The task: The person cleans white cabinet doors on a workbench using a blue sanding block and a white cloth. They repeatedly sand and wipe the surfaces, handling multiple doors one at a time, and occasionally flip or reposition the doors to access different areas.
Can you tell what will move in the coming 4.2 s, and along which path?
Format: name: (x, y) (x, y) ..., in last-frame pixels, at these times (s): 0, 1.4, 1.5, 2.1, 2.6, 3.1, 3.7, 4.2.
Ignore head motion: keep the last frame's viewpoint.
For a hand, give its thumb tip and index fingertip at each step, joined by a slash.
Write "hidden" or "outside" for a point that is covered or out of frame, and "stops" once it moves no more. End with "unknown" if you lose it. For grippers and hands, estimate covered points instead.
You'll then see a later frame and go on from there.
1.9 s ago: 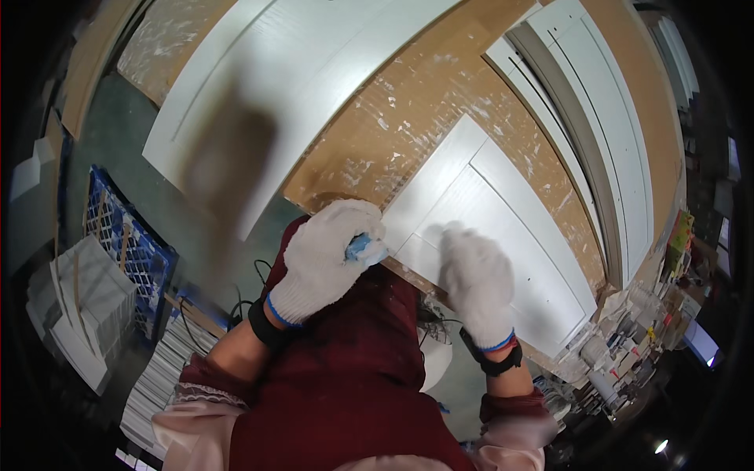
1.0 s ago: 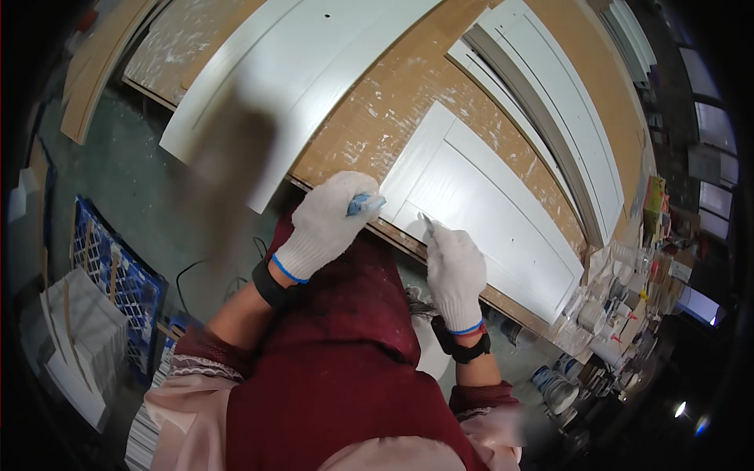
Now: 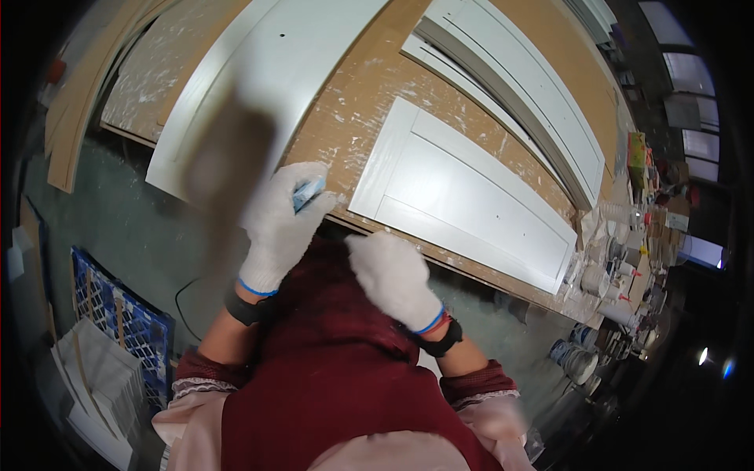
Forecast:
small blue putty scraper: (309, 192) (343, 235) (332, 231) (334, 233) (350, 183) (357, 184) stops
thin metal blade: hidden (499, 257) (483, 251) (440, 216) (393, 180) (393, 136) stops
left hand: (322, 197)/(316, 175) (346, 227)/(351, 213) (336, 221)/(329, 199) (339, 227)/(333, 215) (356, 186)/(342, 171) (359, 187)/(352, 171) stops
right hand: (361, 260)/(359, 248) (510, 268)/(507, 255) (497, 265)/(492, 252) (392, 193)/(391, 185) (415, 187)/(414, 184) (407, 152)/(408, 149) (404, 151)/(406, 149) (399, 148)/(402, 146)

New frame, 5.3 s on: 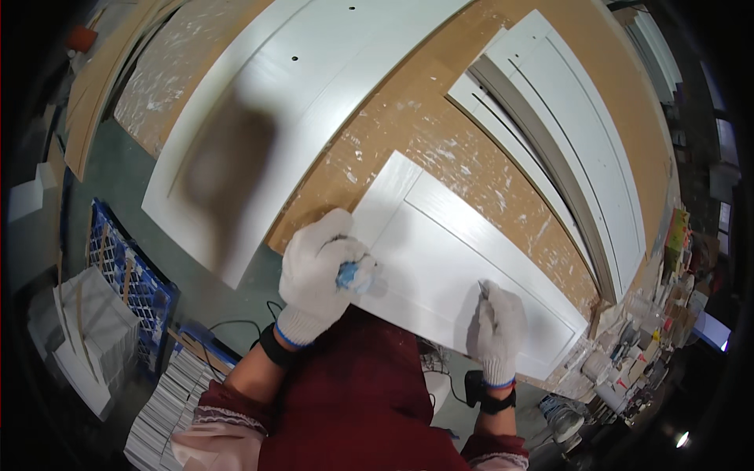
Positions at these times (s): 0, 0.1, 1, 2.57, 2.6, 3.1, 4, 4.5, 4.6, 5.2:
white cabinet door with two holes: (459, 268) (458, 267) (441, 272) (467, 276) stops
small blue putty scraper: (353, 274) (349, 284) (315, 246) (520, 285) (520, 286) (522, 285) (523, 287) (521, 285) (519, 285) (514, 294)
thin metal blade: (482, 286) (481, 290) (497, 278) (535, 322) (530, 322) (549, 334) (524, 354) (524, 351) (513, 353) (502, 370)
left hand: (357, 256)/(350, 253) (354, 258)/(347, 256) (329, 244)/(322, 244) (520, 292)/(523, 278) (519, 292)/(523, 277) (521, 288)/(522, 276) (521, 287)/(524, 278) (519, 285)/(526, 273) (518, 286)/(526, 273) (509, 291)/(524, 287)
right hand: (486, 305)/(487, 284) (484, 309)/(487, 288) (498, 293)/(500, 278) (535, 335)/(537, 328) (534, 335)/(536, 328) (544, 346)/(549, 336) (526, 368)/(529, 357) (519, 362)/(522, 356) (510, 362)/(510, 355) (501, 379)/(507, 366)

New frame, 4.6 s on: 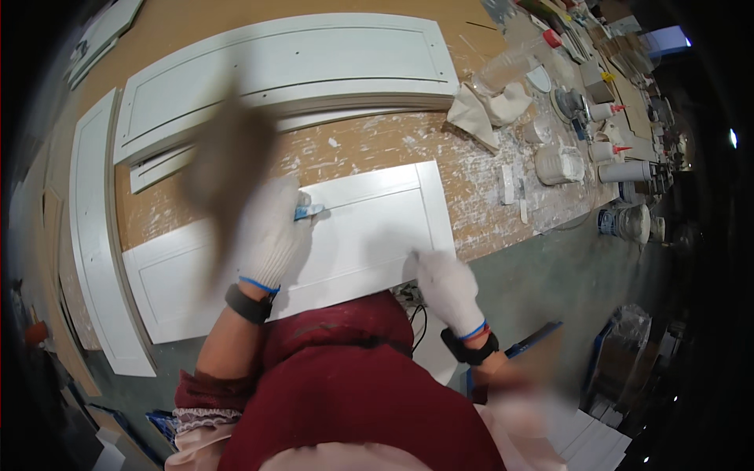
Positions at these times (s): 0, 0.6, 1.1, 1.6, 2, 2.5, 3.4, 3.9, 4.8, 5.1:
small blue putty scraper: (307, 212) (292, 229) (308, 223) (305, 213) (313, 231) (397, 251) (580, 170) (546, 133) (548, 137) (555, 143)
thin metal blade: (416, 254) (400, 287) (431, 245) (455, 206) (457, 184) stops
left hand: (311, 213)/(298, 199) (294, 229)/(293, 215) (310, 222)/(302, 209) (317, 217)/(300, 202) (343, 267)/(332, 248) (367, 285)/(363, 255) (294, 213)/(286, 179) (292, 211)/(285, 176) stops
right hand: (418, 267)/(417, 258) (403, 295)/(401, 278) (429, 256)/(434, 255) (457, 212)/(458, 205) (407, 222)/(419, 190) (391, 260)/(387, 233) (578, 173)/(586, 162) (552, 136)/(556, 125) (561, 146)/(559, 136) (568, 150)/(564, 138)

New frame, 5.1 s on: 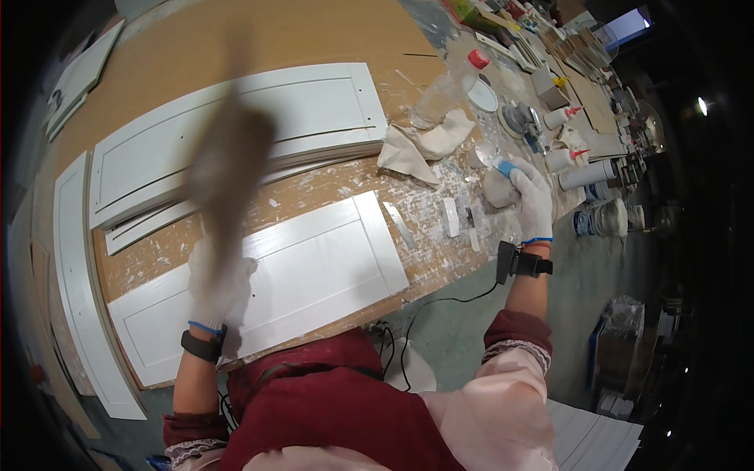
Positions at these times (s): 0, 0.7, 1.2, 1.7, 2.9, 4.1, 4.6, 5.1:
small blue putty scraper: (501, 165) (468, 212) (462, 206) (412, 263) (395, 270) (400, 281) (403, 279) (378, 218)
right hand: (515, 170)/(511, 158) (467, 215)/(475, 196) (462, 206)/(466, 192) (416, 266)/(419, 248) (397, 271)/(398, 254) (403, 282)/(403, 265) (402, 279)/(403, 264) (377, 220)/(380, 204)

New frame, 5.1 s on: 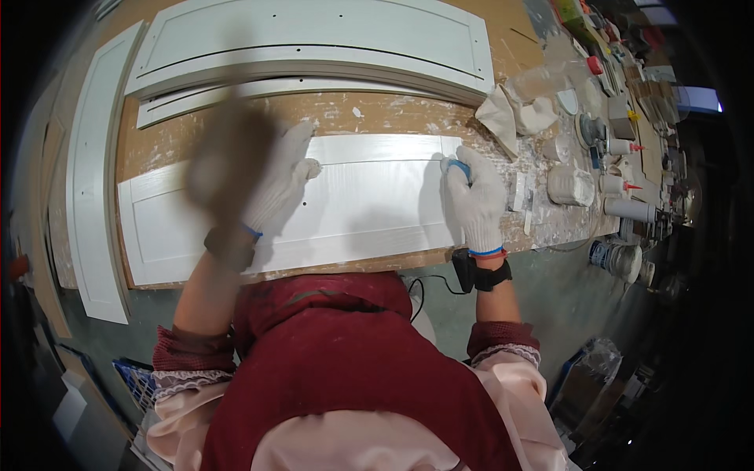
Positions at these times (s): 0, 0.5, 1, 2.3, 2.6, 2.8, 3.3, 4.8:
small blue putty scraper: (456, 166) (454, 170) (455, 183) (451, 166) (455, 172) (454, 183) (439, 159) (455, 160)
right hand: (455, 167)/(461, 153) (456, 173)/(460, 158) (457, 180)/(460, 166) (455, 171)/(455, 157) (457, 175)/(458, 162) (455, 181)/(454, 168) (437, 161)/(441, 144) (453, 163)/(460, 151)

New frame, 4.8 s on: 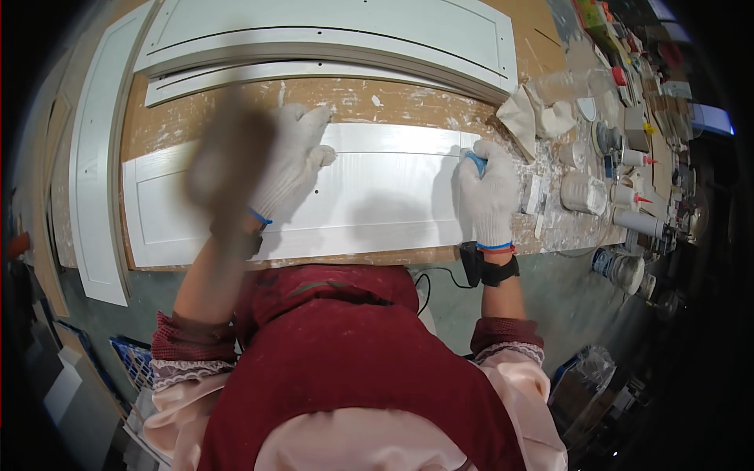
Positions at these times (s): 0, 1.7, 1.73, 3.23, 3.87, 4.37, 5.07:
white cabinet door with two holes: (303, 191) (303, 191) (303, 191) (303, 191) (303, 191) (316, 182) (285, 185)
small blue putty scraper: (472, 158) (469, 196) (471, 199) (583, 150) (587, 161) (574, 188) (545, 195)
left hand: (328, 156)/(325, 115) (329, 155)/(326, 114) (328, 155)/(326, 114) (265, 265)/(276, 225) (265, 264)/(275, 228) (286, 262)/(290, 224) (307, 238)/(313, 212)
right hand: (471, 161)/(479, 149) (468, 193)/(471, 183) (467, 197)/(470, 186) (577, 147)/(583, 148) (591, 158)/(592, 155) (573, 186)/(572, 179) (548, 189)/(552, 177)

